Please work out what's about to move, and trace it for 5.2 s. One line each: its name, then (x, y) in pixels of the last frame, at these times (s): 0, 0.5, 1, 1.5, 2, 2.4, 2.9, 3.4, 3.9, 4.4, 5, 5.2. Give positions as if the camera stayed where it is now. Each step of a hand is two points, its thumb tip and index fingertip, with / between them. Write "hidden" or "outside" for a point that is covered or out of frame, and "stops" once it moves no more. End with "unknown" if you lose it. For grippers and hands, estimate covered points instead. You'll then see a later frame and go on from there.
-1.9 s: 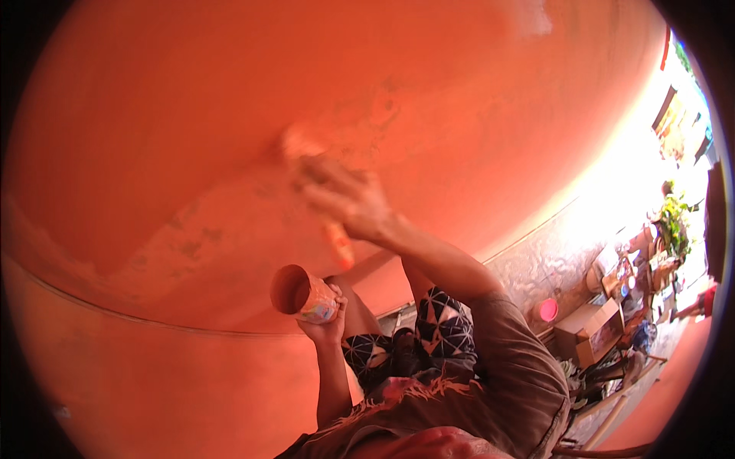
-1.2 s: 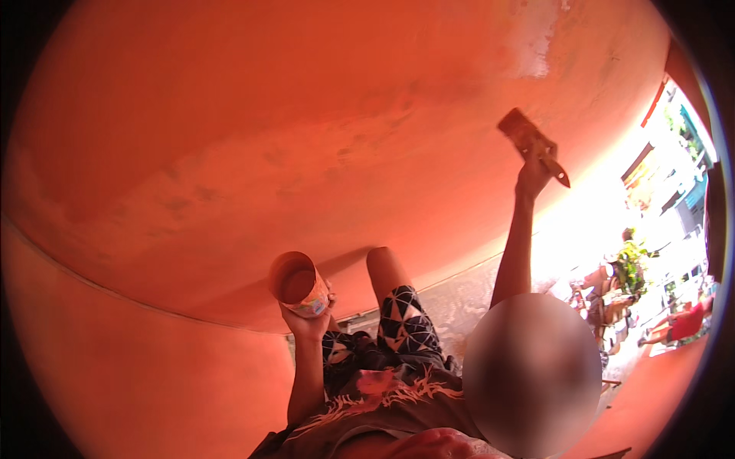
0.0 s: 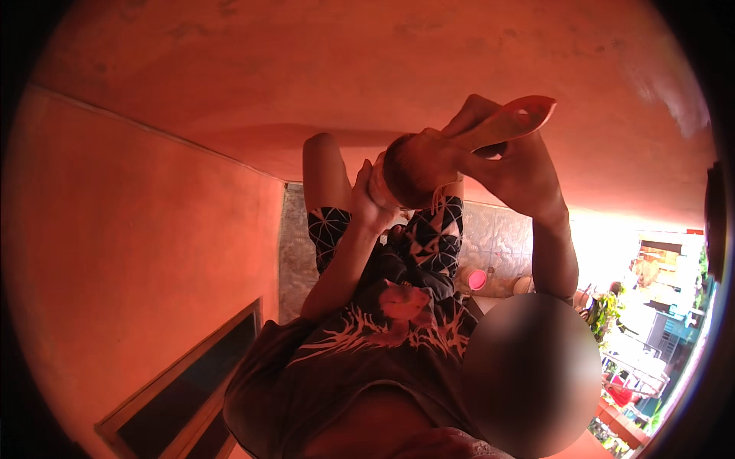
wide paintbrush with orange-tipped handle: (457, 146) (442, 155) (428, 156) (459, 149) (459, 173) (468, 173) (482, 147) (477, 145) (469, 123) (499, 111) (520, 120) (548, 117)
plastic cup of orange paint: (400, 174) (406, 176) (402, 177) (408, 170) (418, 162) (421, 158) (417, 164) (413, 162) (420, 154) (407, 147) (400, 139) (395, 134)
left hand: (363, 157)/(396, 145) (373, 156)/(409, 143) (368, 155)/(403, 142) (363, 150)/(408, 140) (379, 152)/(414, 143) (387, 153)/(415, 140) (383, 151)/(406, 139) (382, 150)/(403, 139) (373, 145)/(396, 133) (366, 143)/(389, 128) (365, 134)/(399, 127) (363, 132)/(399, 123)
right hand: (451, 159)/(449, 138) (426, 168)/(424, 154) (413, 175)/(423, 160) (442, 159)/(442, 148) (458, 172)/(450, 156) (464, 165)/(461, 153) (474, 145)/(478, 138) (474, 134)/(482, 135) (461, 124)/(466, 113) (489, 110)/(491, 102) (546, 130)/(538, 117) (565, 132)/(556, 115)

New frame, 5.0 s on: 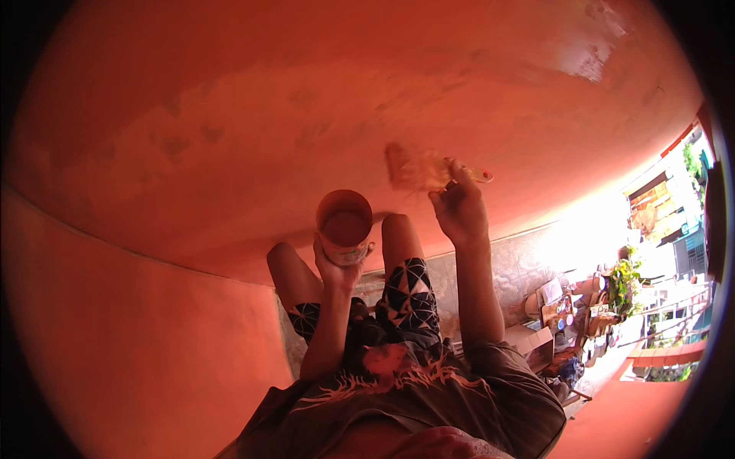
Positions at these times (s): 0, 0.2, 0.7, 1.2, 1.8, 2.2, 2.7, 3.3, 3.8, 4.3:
wide paintbrush with orange-tipped handle: (431, 171) (458, 153) (349, 120) (481, 106) (387, 139) (553, 116) (461, 113) (569, 115) (230, 165) (541, 119)
plastic cup of orange paint: (343, 227) (337, 225) (302, 233) (309, 225) (306, 220) (307, 222) (310, 216) (302, 230) (256, 254) (256, 249)
left hand: (313, 232)/(339, 217) (310, 232)/(338, 214) (286, 241)/(303, 225) (296, 229)/(314, 216) (292, 226)/(314, 212) (296, 225)/(314, 215) (301, 219)/(319, 210) (285, 235)/(311, 222) (240, 264)/(262, 242) (240, 261)/(258, 238)
right hand: (457, 167)/(446, 160) (479, 158)/(465, 148) (341, 134)/(350, 99) (470, 107)/(479, 93) (377, 140)/(374, 115) (548, 113)/(554, 104) (451, 110)/(454, 95) (570, 108)/(572, 102) (231, 172)/(214, 144) (541, 101)/(541, 94)

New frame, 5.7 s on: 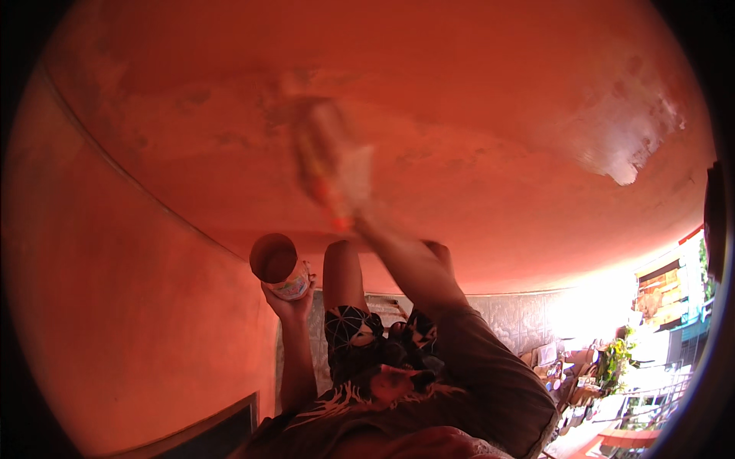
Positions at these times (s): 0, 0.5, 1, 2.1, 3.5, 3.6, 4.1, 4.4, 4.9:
wide paintbrush with orange-tipped handle: (315, 155) (486, 142) (407, 131) (511, 182) (245, 150) (264, 146) (405, 137) (217, 155) (513, 182)
right hand: (315, 136)/(313, 115) (480, 125)/(492, 115) (394, 147)/(407, 125) (500, 159)/(514, 144) (263, 142)/(251, 116) (275, 138)/(266, 115) (398, 127)/(404, 120) (223, 143)/(207, 124) (502, 165)/(512, 142)

